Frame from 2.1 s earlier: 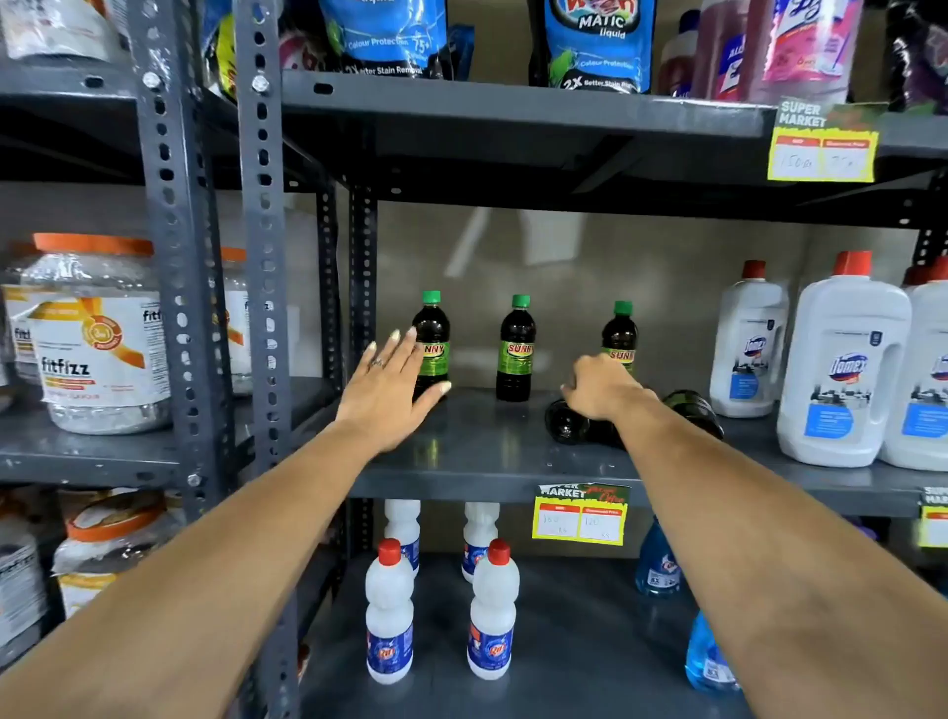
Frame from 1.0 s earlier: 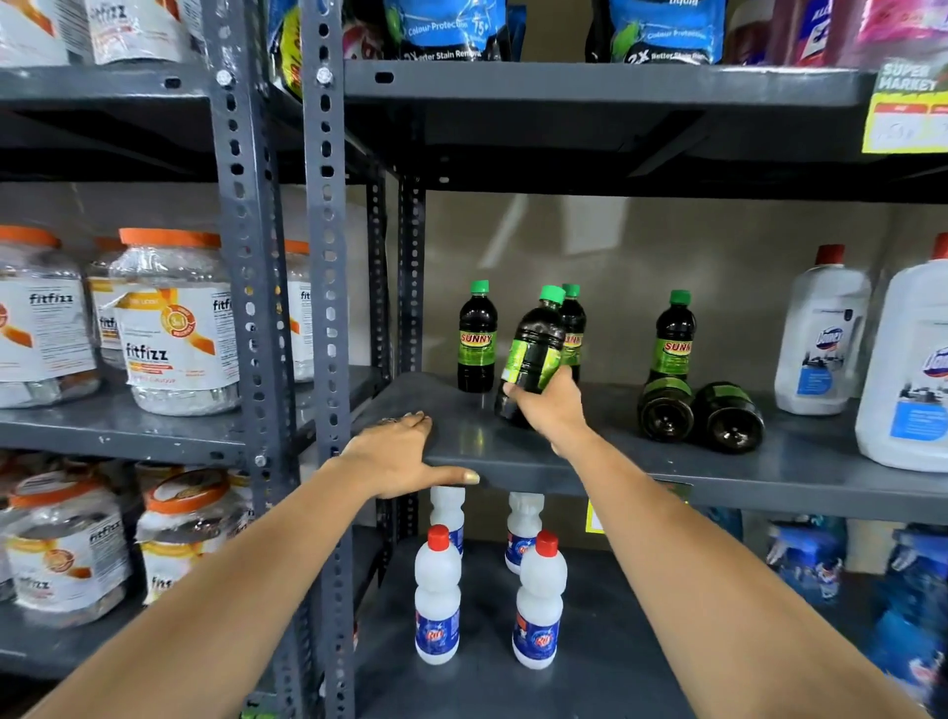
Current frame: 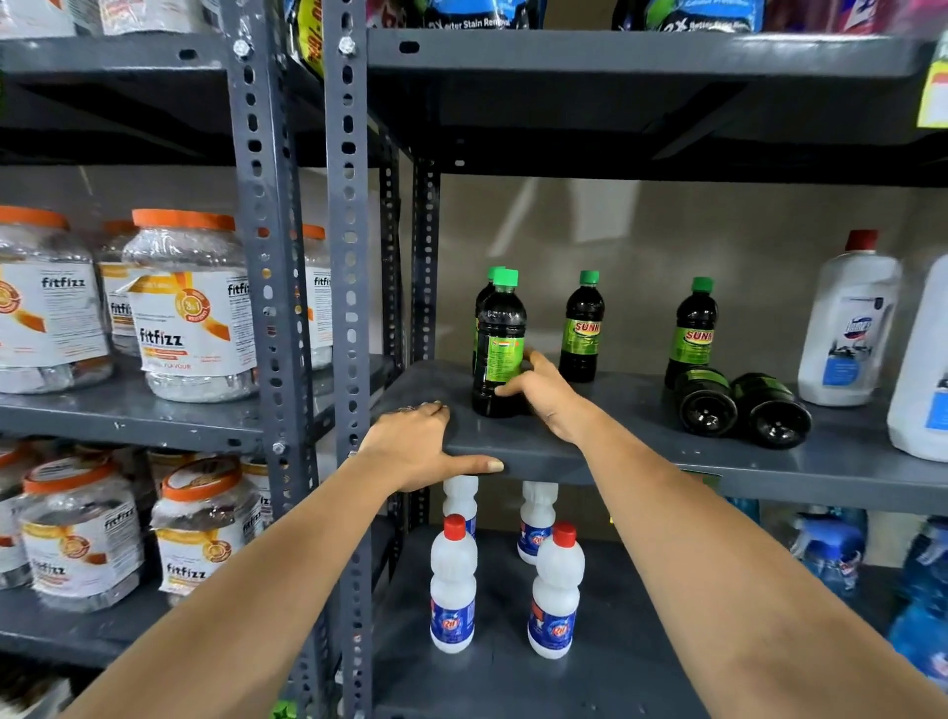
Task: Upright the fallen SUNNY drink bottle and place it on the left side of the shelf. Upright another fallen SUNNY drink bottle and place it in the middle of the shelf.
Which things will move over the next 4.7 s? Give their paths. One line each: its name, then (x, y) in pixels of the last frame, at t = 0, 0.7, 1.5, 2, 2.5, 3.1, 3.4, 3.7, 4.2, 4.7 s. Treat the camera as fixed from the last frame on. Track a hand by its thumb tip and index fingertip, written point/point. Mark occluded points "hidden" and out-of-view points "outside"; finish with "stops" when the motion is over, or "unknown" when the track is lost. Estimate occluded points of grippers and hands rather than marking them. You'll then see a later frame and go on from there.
dark SUNNY bottle with green cap: (704, 400) (704, 400) (704, 400) (708, 401) (693, 400) (614, 349) (611, 349) (607, 349) (602, 349) (598, 348)
left hand: (498, 464)/(442, 403) (498, 465)/(444, 406) (498, 464)/(459, 411) (582, 468)/(538, 424) (582, 470)/(546, 417) (581, 470)/(539, 412) (580, 469)/(539, 410) (580, 469)/(539, 411) (577, 467)/(529, 414) (581, 465)/(529, 415)
right hand: (489, 394)/(504, 359) (483, 392)/(504, 360) (575, 327)/(586, 342) (668, 389)/(706, 376) (651, 378)/(686, 383) (586, 362)/(629, 340) (598, 376)/(614, 355) (591, 384)/(614, 355) (592, 387)/(610, 353) (578, 389)/(610, 356)

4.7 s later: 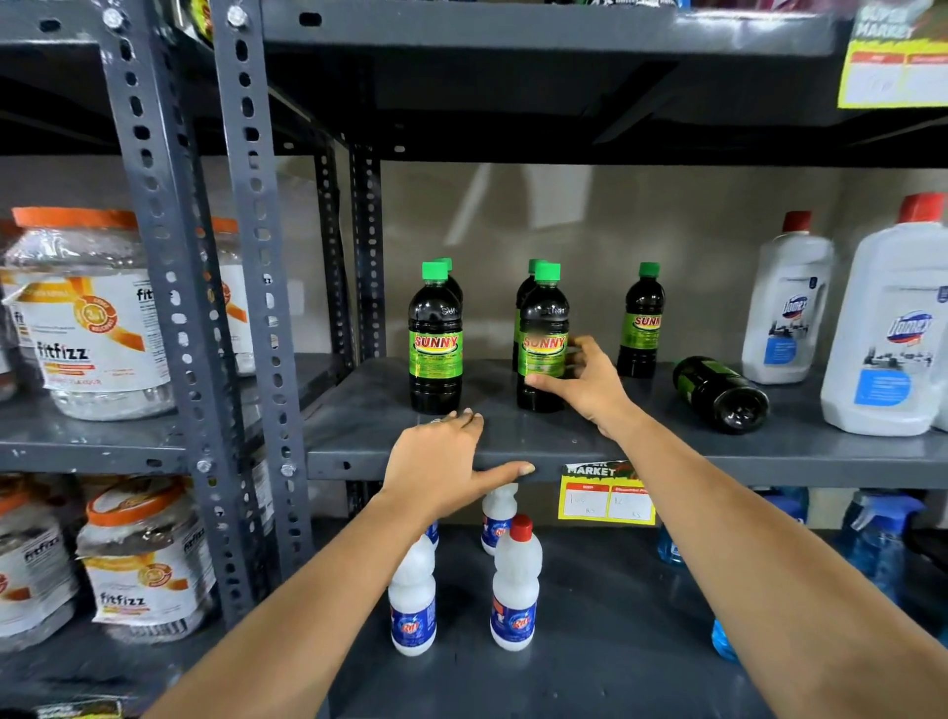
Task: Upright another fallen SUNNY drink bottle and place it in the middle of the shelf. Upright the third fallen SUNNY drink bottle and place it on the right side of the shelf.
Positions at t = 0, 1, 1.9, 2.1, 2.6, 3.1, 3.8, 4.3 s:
dark SUNNY bottle with green cap: (542, 341) (553, 340) (553, 340) (553, 340) (553, 340) (553, 340) (545, 337) (564, 341)
dark SUNNY bottle with green cap: (720, 393) (723, 385) (687, 343) (684, 344) (686, 344) (683, 345) (677, 343) (685, 347)
left hand: (525, 464)/(476, 413) (668, 450)/(599, 428) (664, 450)/(607, 419) (663, 451)/(604, 421) (663, 452)/(603, 423) (663, 450)/(605, 418) (580, 394)/(516, 367) (589, 401)/(545, 374)
right hand: (525, 383)/(558, 347) (692, 362)/(719, 370) (668, 379)/(694, 344) (666, 390)/(686, 348) (668, 396)/(678, 350) (662, 389)/(677, 356) (657, 388)/(681, 363) (668, 395)/(692, 367)

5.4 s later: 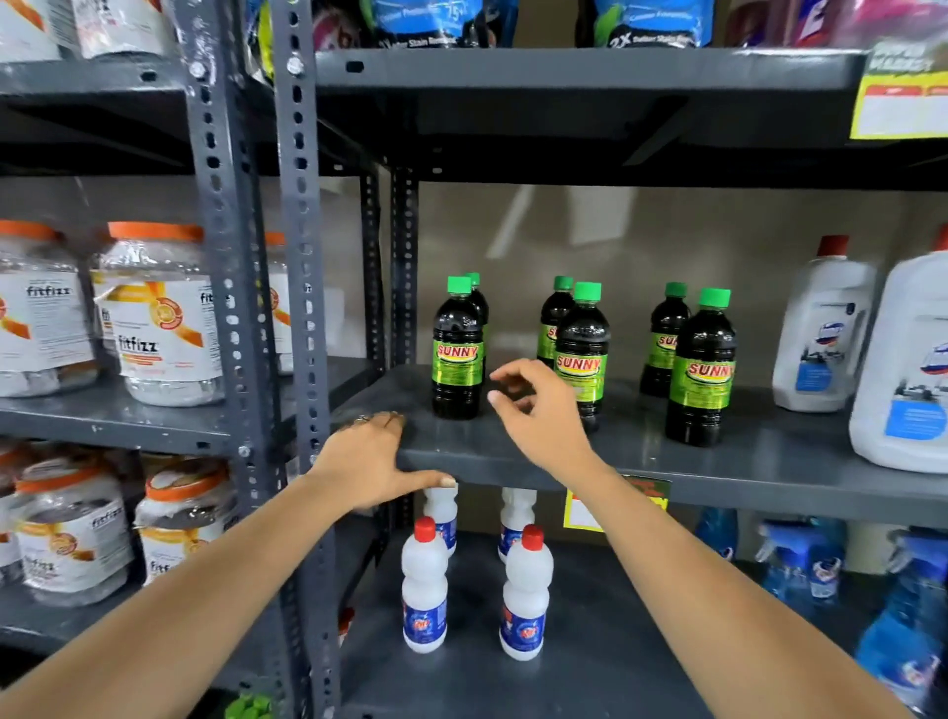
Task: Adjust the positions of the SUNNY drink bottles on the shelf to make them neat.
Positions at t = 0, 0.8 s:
right hand: (492, 395)/(494, 380) (430, 399)/(456, 372)

